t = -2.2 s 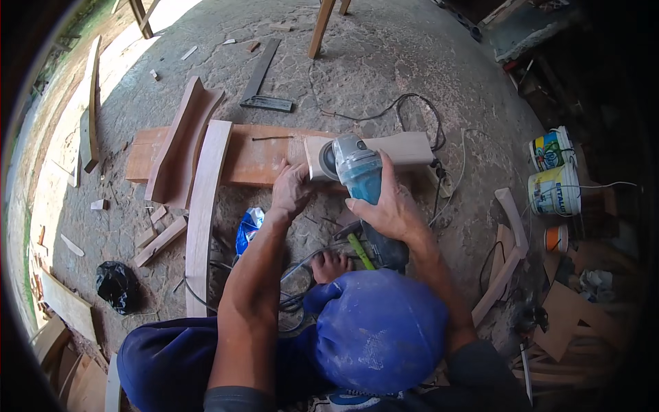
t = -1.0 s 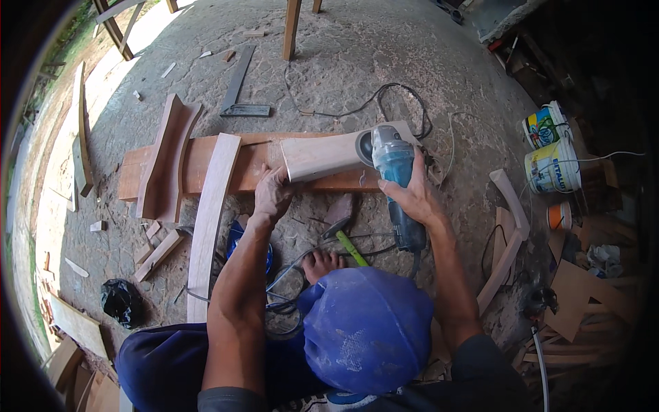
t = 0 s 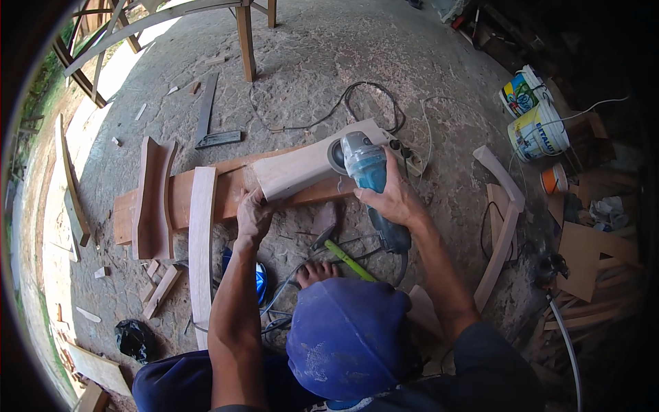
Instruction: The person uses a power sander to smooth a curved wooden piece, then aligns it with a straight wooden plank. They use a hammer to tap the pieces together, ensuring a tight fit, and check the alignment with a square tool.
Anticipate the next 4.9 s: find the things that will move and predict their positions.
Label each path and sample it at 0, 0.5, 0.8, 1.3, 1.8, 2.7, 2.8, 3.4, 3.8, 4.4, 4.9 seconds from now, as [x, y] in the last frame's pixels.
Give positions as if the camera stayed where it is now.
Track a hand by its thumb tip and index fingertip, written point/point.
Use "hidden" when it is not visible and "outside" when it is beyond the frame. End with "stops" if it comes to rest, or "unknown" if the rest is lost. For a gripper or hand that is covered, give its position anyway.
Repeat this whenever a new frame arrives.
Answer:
teal angle grinder with sanding disc: [373, 185] [406, 171] [352, 190] [312, 192] [312, 188] [432, 197] [428, 202] [419, 187] [328, 123] [228, 159] [144, 197]
pale curved wooden corner piece: [317, 162] [319, 161] [308, 163] [332, 151] [332, 155] [318, 163] [323, 157] [317, 163] stops
left hand: [279, 200]/[279, 189] [284, 199]/[283, 187] [283, 198]/[281, 184] [285, 201]/[283, 188] [283, 201]/[282, 192] [271, 192]/[259, 166] [288, 183]/[278, 162] [281, 184]/[277, 184] [337, 182]/[320, 153] [230, 260]/[203, 190] [157, 221]/[163, 215]
right hand: [362, 192]/[389, 148] [396, 171]/[423, 147] [339, 200]/[365, 151] [301, 207]/[324, 146] [308, 207]/[328, 146] [432, 192]/[445, 172] [429, 200]/[441, 178] [419, 186]/[429, 160] [326, 122]/[342, 96] [216, 144]/[232, 126] [172, 205]/[183, 158]

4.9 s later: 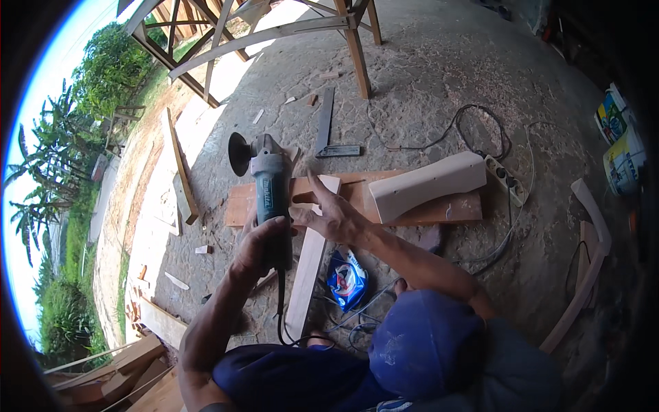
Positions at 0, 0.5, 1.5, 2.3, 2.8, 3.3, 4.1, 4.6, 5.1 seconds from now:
teal angle grinder with sanding disc: [271, 198] [200, 262] [218, 280] stops
pale curved wooden corner piece: [429, 183] [429, 183] [420, 164] [429, 169] [438, 169] [396, 167] [393, 174] [412, 181] [414, 184]
left hand: [280, 220]/[284, 214] [219, 266]/[208, 270] [235, 283]/[214, 280] [252, 186]/[249, 169] [417, 186]/[427, 195] [413, 210]/[414, 191] [395, 210]/[402, 202] [412, 195]/[416, 207] [254, 233]/[246, 239]
right hand: [297, 208]/[308, 168] [442, 191]/[445, 160] [442, 183]/[418, 145] [441, 150]/[425, 160] [451, 156]/[437, 160] [424, 176]/[422, 154] [420, 184]/[414, 169] [429, 187]/[421, 175] [439, 190]/[418, 184]

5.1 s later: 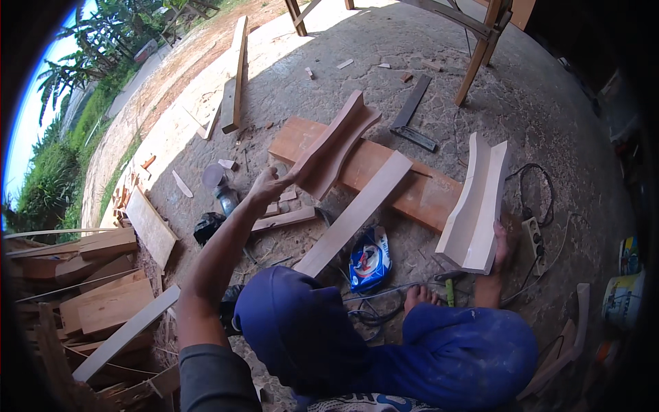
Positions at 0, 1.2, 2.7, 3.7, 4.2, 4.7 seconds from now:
pale curved wooden corner piece: [477, 206] [500, 199] [471, 201] [522, 209] [500, 197] [483, 193]
left hand: [301, 170]/[286, 172] [319, 187]/[320, 180] [316, 189]/[315, 181] [312, 189]/[315, 184] [310, 188]/[314, 184] [309, 188]/[313, 191]
right hand: [499, 224]/[480, 208] [517, 232]/[491, 205] [496, 227]/[473, 207] [529, 235]/[510, 207] [503, 210]/[505, 192] [492, 211]/[501, 191]

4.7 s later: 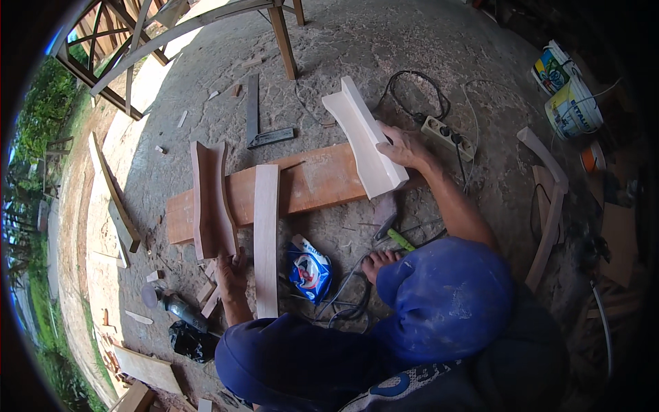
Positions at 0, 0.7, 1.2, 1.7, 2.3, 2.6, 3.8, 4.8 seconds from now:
pale curved wooden corner piece: [364, 137] [365, 137] [370, 138] [367, 137] [364, 137] [373, 138] [359, 153] [353, 158]
left hand: [221, 247]/[228, 246] [281, 264]/[246, 249] [238, 261]/[238, 263] [219, 261]/[209, 262] [215, 266]/[205, 266] [211, 257]/[196, 248] [352, 169]/[339, 167] [345, 169]/[336, 166]
right hand: [384, 146]/[381, 122] [379, 144]/[385, 127] [389, 135]/[392, 122] [389, 135]/[393, 122] [381, 155]/[380, 131] [381, 155]/[380, 132] [390, 248]/[389, 242] [417, 193]/[412, 168]

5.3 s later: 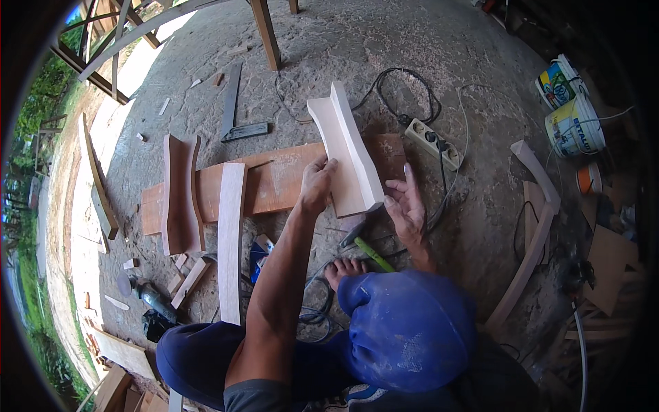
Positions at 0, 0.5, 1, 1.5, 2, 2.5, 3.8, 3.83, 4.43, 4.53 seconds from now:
pale curved wooden corner piece: [345, 151] [324, 147] [352, 153] [364, 144] stops
reddish curved wooden corner piece: [182, 195] [182, 195] [182, 195] [182, 195] [182, 195] [182, 195] [205, 178] [205, 178] [190, 185] [182, 192]
left hand: [336, 160]/[342, 157] [318, 174]/[326, 162] [334, 162]/[341, 154] [356, 164]/[347, 153] [363, 163]/[354, 159] [206, 161]/[205, 148] [227, 208]/[219, 197] [227, 209]/[220, 198] [190, 236]/[190, 232] [183, 248]/[179, 244]
right hand: [390, 199]/[407, 166] [398, 202]/[416, 175] [399, 203]/[415, 177] [389, 218]/[406, 189] [366, 227]/[373, 201] [321, 263]/[314, 235] [320, 257]/[314, 236] [320, 257]/[314, 235] [302, 253]/[300, 229] [283, 253]/[283, 228]

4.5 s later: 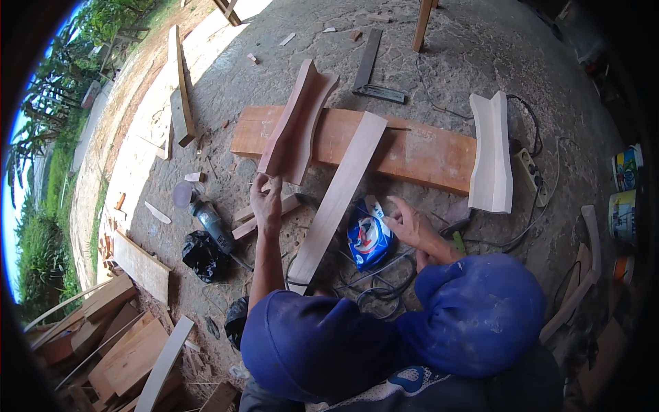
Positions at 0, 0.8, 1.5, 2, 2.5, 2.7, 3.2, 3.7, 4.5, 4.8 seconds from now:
reddish curved wooden corner piece: [298, 123] [299, 121] [299, 121] [299, 121] [299, 121] [299, 121] [299, 121] [294, 131] [344, 135] [351, 136]
blue and white glue pouch: [369, 235] [385, 226] [394, 208] [398, 206] [396, 209] [395, 207] [360, 224] stops
left hand: [276, 178]/[270, 173] [380, 221]/[381, 214] [387, 222]/[376, 187] [387, 219]/[377, 186] [389, 216]/[381, 186] [390, 221]/[388, 189] [288, 188]/[281, 183] [269, 164]/[289, 157] [307, 181]/[325, 173] [317, 181]/[333, 172]
right hand: [385, 221]/[391, 197] [401, 216]/[404, 189] [401, 224]/[384, 201] [407, 230]/[392, 200] [401, 233]/[396, 198] [412, 224]/[397, 196] [435, 166]/[392, 157] [349, 193]/[330, 168] [378, 218]/[345, 193] [373, 208]/[354, 195]

